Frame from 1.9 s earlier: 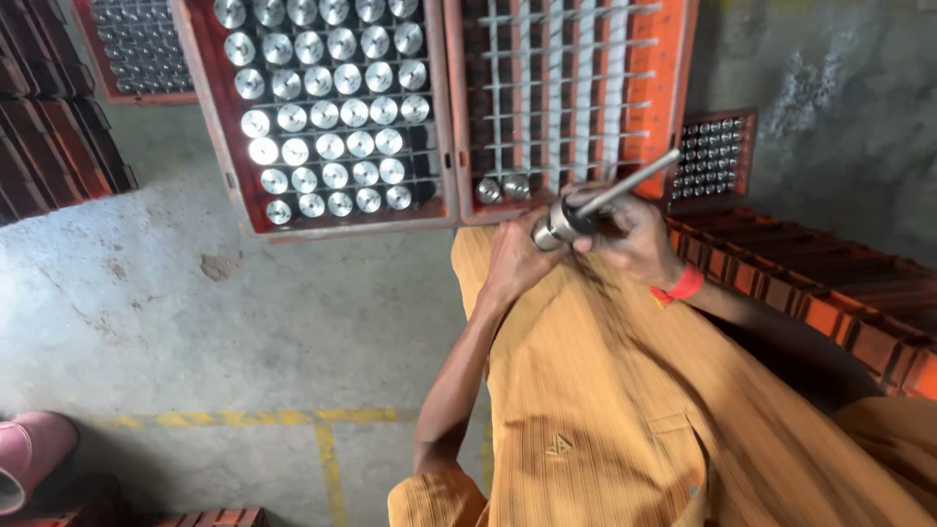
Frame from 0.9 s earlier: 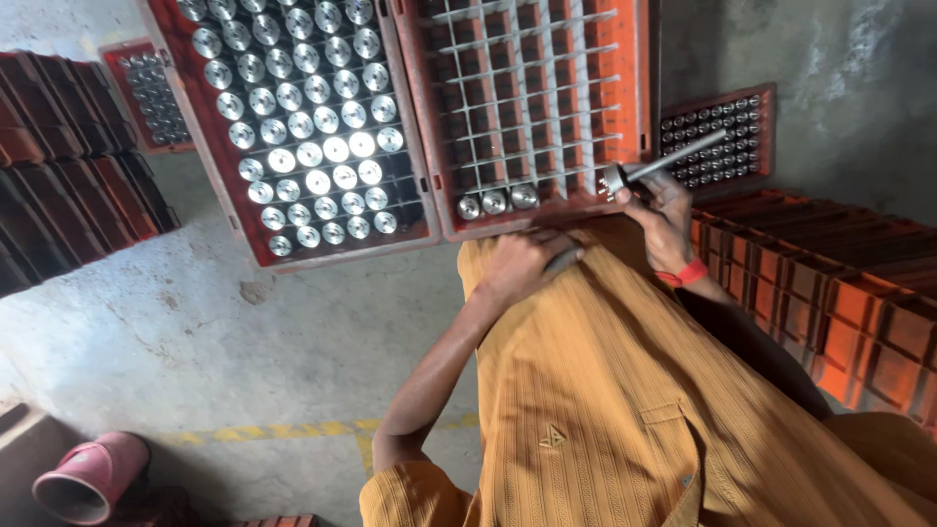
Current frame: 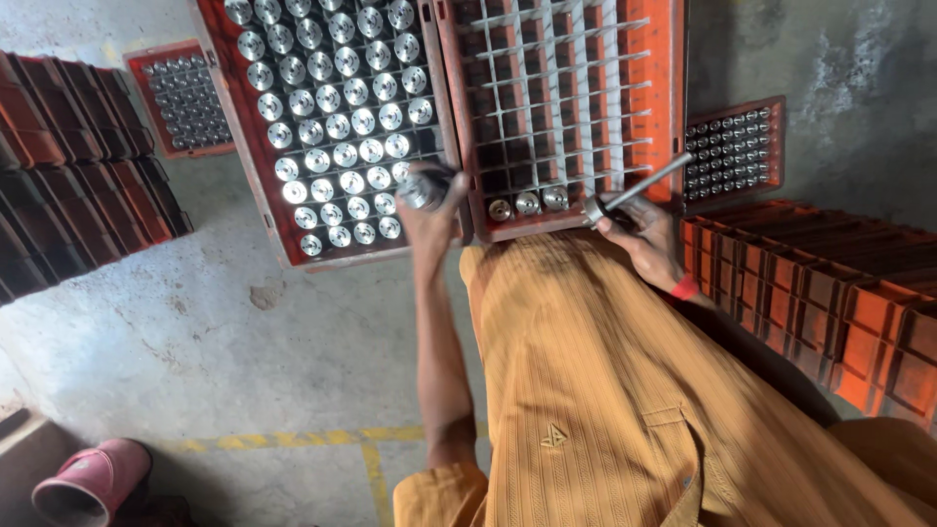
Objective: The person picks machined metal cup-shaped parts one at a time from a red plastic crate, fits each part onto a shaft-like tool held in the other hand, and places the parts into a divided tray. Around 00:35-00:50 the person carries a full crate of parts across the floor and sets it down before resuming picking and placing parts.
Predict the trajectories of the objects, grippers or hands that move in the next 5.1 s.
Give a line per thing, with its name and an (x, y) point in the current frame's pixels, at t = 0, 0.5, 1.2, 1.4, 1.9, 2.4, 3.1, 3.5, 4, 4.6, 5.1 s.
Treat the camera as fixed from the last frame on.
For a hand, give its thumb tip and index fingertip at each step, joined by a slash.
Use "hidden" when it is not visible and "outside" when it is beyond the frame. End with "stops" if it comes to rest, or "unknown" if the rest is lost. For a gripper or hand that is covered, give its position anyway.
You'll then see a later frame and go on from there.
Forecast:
steel pin gauge tool with long shaft: (632, 192) (623, 183) (715, 140) (684, 173) (645, 199) (627, 186) (630, 172) (728, 129) (666, 188) (654, 193) (613, 175)
machined metal cup part: (422, 189) (574, 221) (583, 194) stops
machined metal cup part: (420, 111) (420, 111) (420, 111) (420, 111) (422, 110) (464, 180) (594, 218) (606, 189) (615, 186) stops
machined metal cup part: (413, 81) (413, 81) (413, 81) (413, 81) (413, 81) (413, 81) (413, 81) (413, 81) (413, 81) (396, 149) (557, 223)
left hand: (464, 182)/(442, 174) (594, 231)/(572, 212) (596, 223)/(592, 194) (635, 267)/(636, 253) (431, 118)/(408, 84) (486, 171)/(482, 168) (613, 229)/(587, 205) (594, 232)/(608, 201) (416, 121)/(388, 83) (402, 133)/(389, 120) (583, 233)/(553, 219)
right hand: (598, 224)/(601, 200) (593, 228)/(593, 194) (670, 169)/(681, 143) (644, 201)/(651, 175) (609, 230)/(611, 207) (594, 225)/(596, 196) (613, 216)/(603, 185) (682, 157)/(689, 135) (628, 217)/(632, 194) (618, 222)/(624, 195) (588, 222)/(583, 186)

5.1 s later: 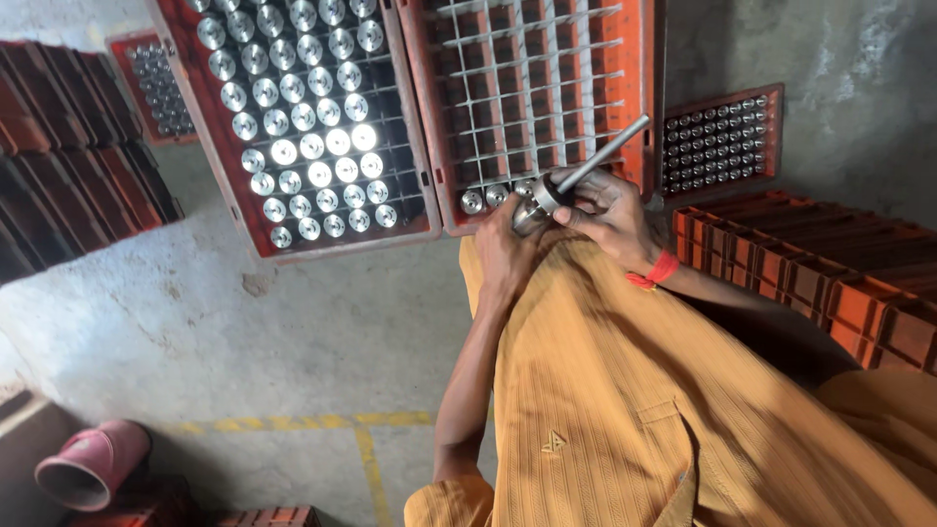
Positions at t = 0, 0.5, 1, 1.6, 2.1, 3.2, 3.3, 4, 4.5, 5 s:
steel pin gauge tool with long shaft: (586, 168) (680, 126) (716, 150) (646, 197) (625, 188) (652, 121) (664, 119) (652, 178) (645, 207) (598, 169)
machined metal cup part: (529, 217) (559, 198) (620, 168) stops
machined metal cup part: (370, 35) (370, 35) (370, 35) (376, 28) (416, 154) (482, 193) (472, 177) (478, 187) stops
machined metal cup part: (363, 4) (363, 4) (363, 4) (363, 4) (363, 4) (363, 4) (363, 4) (363, 4) (343, 49) (541, 221)
left hand: (557, 226)/(528, 212) (578, 213)/(557, 181) (590, 214)/(592, 206) (399, 26)/(363, 3) (422, 133)/(425, 136) (495, 206)/(469, 173) (479, 201)/(475, 168) (386, 19)/outside (366, 77)/(337, 58) (569, 228)/(554, 208)
right hand: (560, 216)/(557, 179) (637, 161)/(640, 135) (669, 174)/(678, 152) (604, 226)/(609, 199) (591, 219)/(595, 195) (613, 160)/(617, 133) (619, 157)/(623, 132) (612, 207)/(618, 181) (610, 228)/(611, 207) (570, 221)/(566, 184)

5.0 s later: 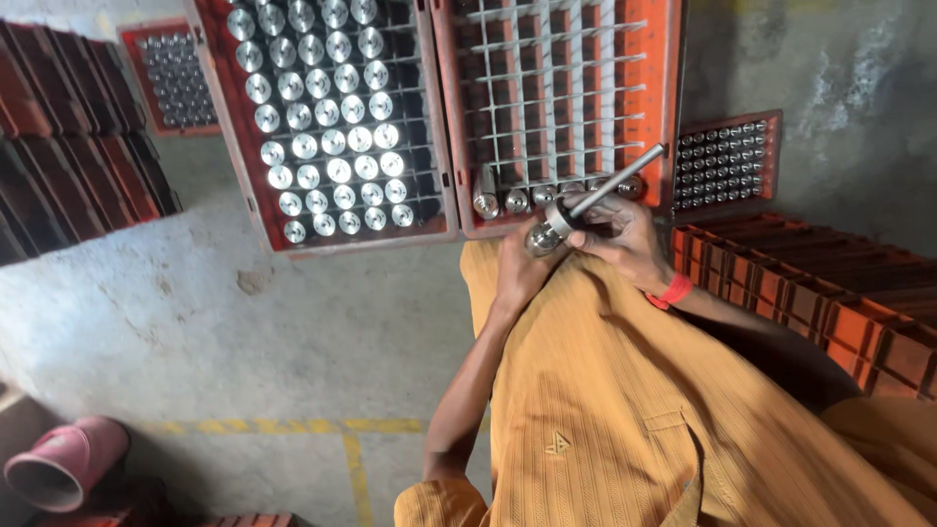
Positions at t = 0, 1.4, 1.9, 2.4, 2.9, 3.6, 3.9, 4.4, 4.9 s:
steel pin gauge tool with long shaft: (600, 192) (623, 260) (649, 227) (652, 191) (689, 209) (646, 259) (651, 257) (653, 234) (651, 237)
machined metal cup part: (543, 239) (578, 252) (587, 242) (556, 233) (480, 166) (474, 172) stops
machined metal cup part: hidden hidden hidden hidden hidden outside (288, 31) outside outside
left hand: (569, 246)/(555, 226) (590, 265)/(593, 238) (602, 263)/(593, 231) (572, 256)/(558, 222) (469, 183)/(483, 158) outside outside outside outside
right hand: (571, 240)/(569, 204) (594, 310)/(592, 226) (622, 289)/(606, 213) (606, 224)/(606, 188) (643, 220)/(657, 188) (632, 280)/(622, 252) (637, 271)/(626, 255) (660, 256)/(630, 242) (647, 267)/(623, 254)

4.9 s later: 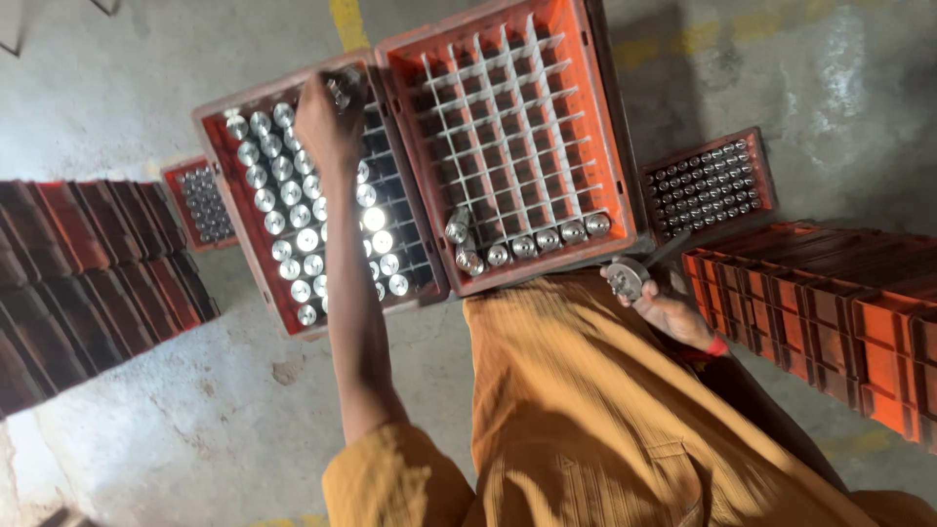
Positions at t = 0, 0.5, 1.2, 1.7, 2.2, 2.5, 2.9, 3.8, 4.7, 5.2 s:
steel pin gauge tool with long shaft: (646, 263) (618, 243) (624, 263) (610, 275) (644, 232) (688, 203) (674, 218) (648, 231) (658, 284) (568, 226)
machined metal cup part: (341, 94) (524, 274) (574, 299) (555, 295) (578, 281) (497, 234) stops
machined metal cup part: hidden (341, 101) (341, 101) (341, 101) (341, 101) (341, 101) (341, 101) (341, 101) (334, 157) (528, 282)
left hand: (359, 81)/(321, 60) (561, 274)/(542, 267) (601, 313)/(588, 278) (574, 312)/(562, 286) (605, 301)/(585, 270) (498, 278)/(491, 231) (466, 247)/(459, 214) (393, 230)/(371, 222) (352, 163)/(315, 154) (550, 291)/(527, 274)
right hand: (648, 293)/(623, 284) (598, 288)/(587, 248) (591, 325)/(573, 268) (573, 323)/(557, 249) (643, 203)/(623, 225) (688, 176)/(664, 185) (670, 192)/(648, 202) (642, 205)/(626, 216) (628, 270)/(616, 279) (536, 223)/(532, 240)

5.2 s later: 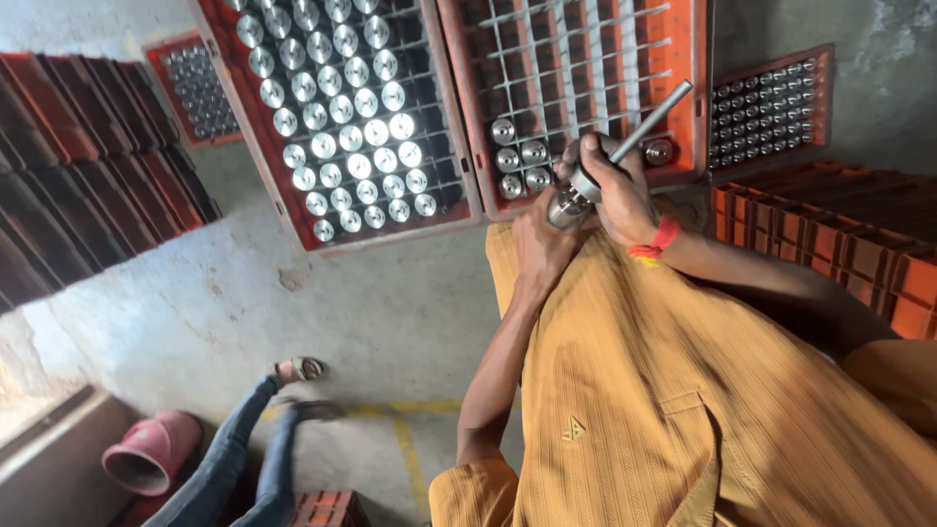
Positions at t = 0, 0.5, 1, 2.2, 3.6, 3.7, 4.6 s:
steel pin gauge tool with long shaft: (624, 148) (681, 122) (728, 144) (677, 171) (694, 169) (676, 175) (699, 154)
machined metal cup part: (567, 209) (575, 185) (564, 145) stops
machined metal cup part: (416, 181) (416, 181) (416, 181) (607, 220) (592, 138) stops
machined metal cup part: (425, 205) (425, 205) (425, 205) (425, 205) (416, 204) (410, 199) (624, 207)
left hand: (588, 221)/(563, 199) (599, 201)/(567, 171) (495, 195)/(491, 178) (629, 230)/(615, 202) (417, 207)/(415, 204) (426, 199)/(424, 197) (636, 220)/(613, 206)
right hand: (586, 142)/(578, 162) (645, 112)/(633, 127) (701, 124)/(679, 134) (623, 163)/(622, 154) (641, 158)/(643, 149) (624, 162)/(627, 154) (645, 143)/(645, 135)

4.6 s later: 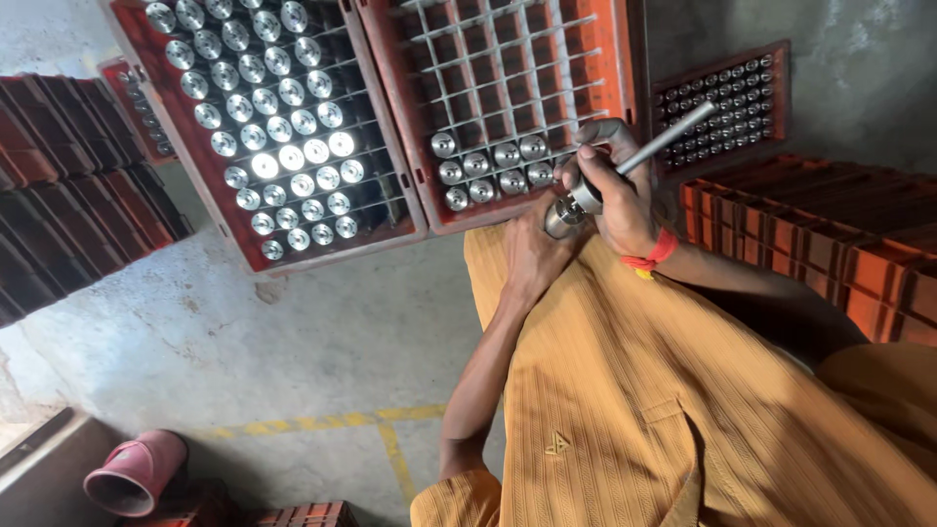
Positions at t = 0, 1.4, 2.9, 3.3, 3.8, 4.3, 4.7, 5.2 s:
steel pin gauge tool with long shaft: (634, 161) (706, 163) (634, 168) (662, 159) (764, 118) (696, 7) (667, 0) outside
machined metal cup part: (564, 217) (562, 139) stops
machined metal cup part: (351, 171) (351, 171) (579, 207) (608, 197) (596, 146) (594, 128) stops
left hand: (584, 227)/(562, 214) (417, 195)/(401, 178) (596, 217)/(579, 183) (616, 216)/(595, 169) (600, 226)/(595, 166) (261, 207)/(218, 225) (264, 195)/(248, 204) (318, 175)/(257, 196)
right hand: (582, 152)/(582, 143) (658, 150)/(663, 139) (585, 159)/(583, 150) (617, 154)/(613, 148) (725, 94)/(724, 85) (651, 26)/outside (617, 33)/(615, 12) (587, 18)/(605, 8)

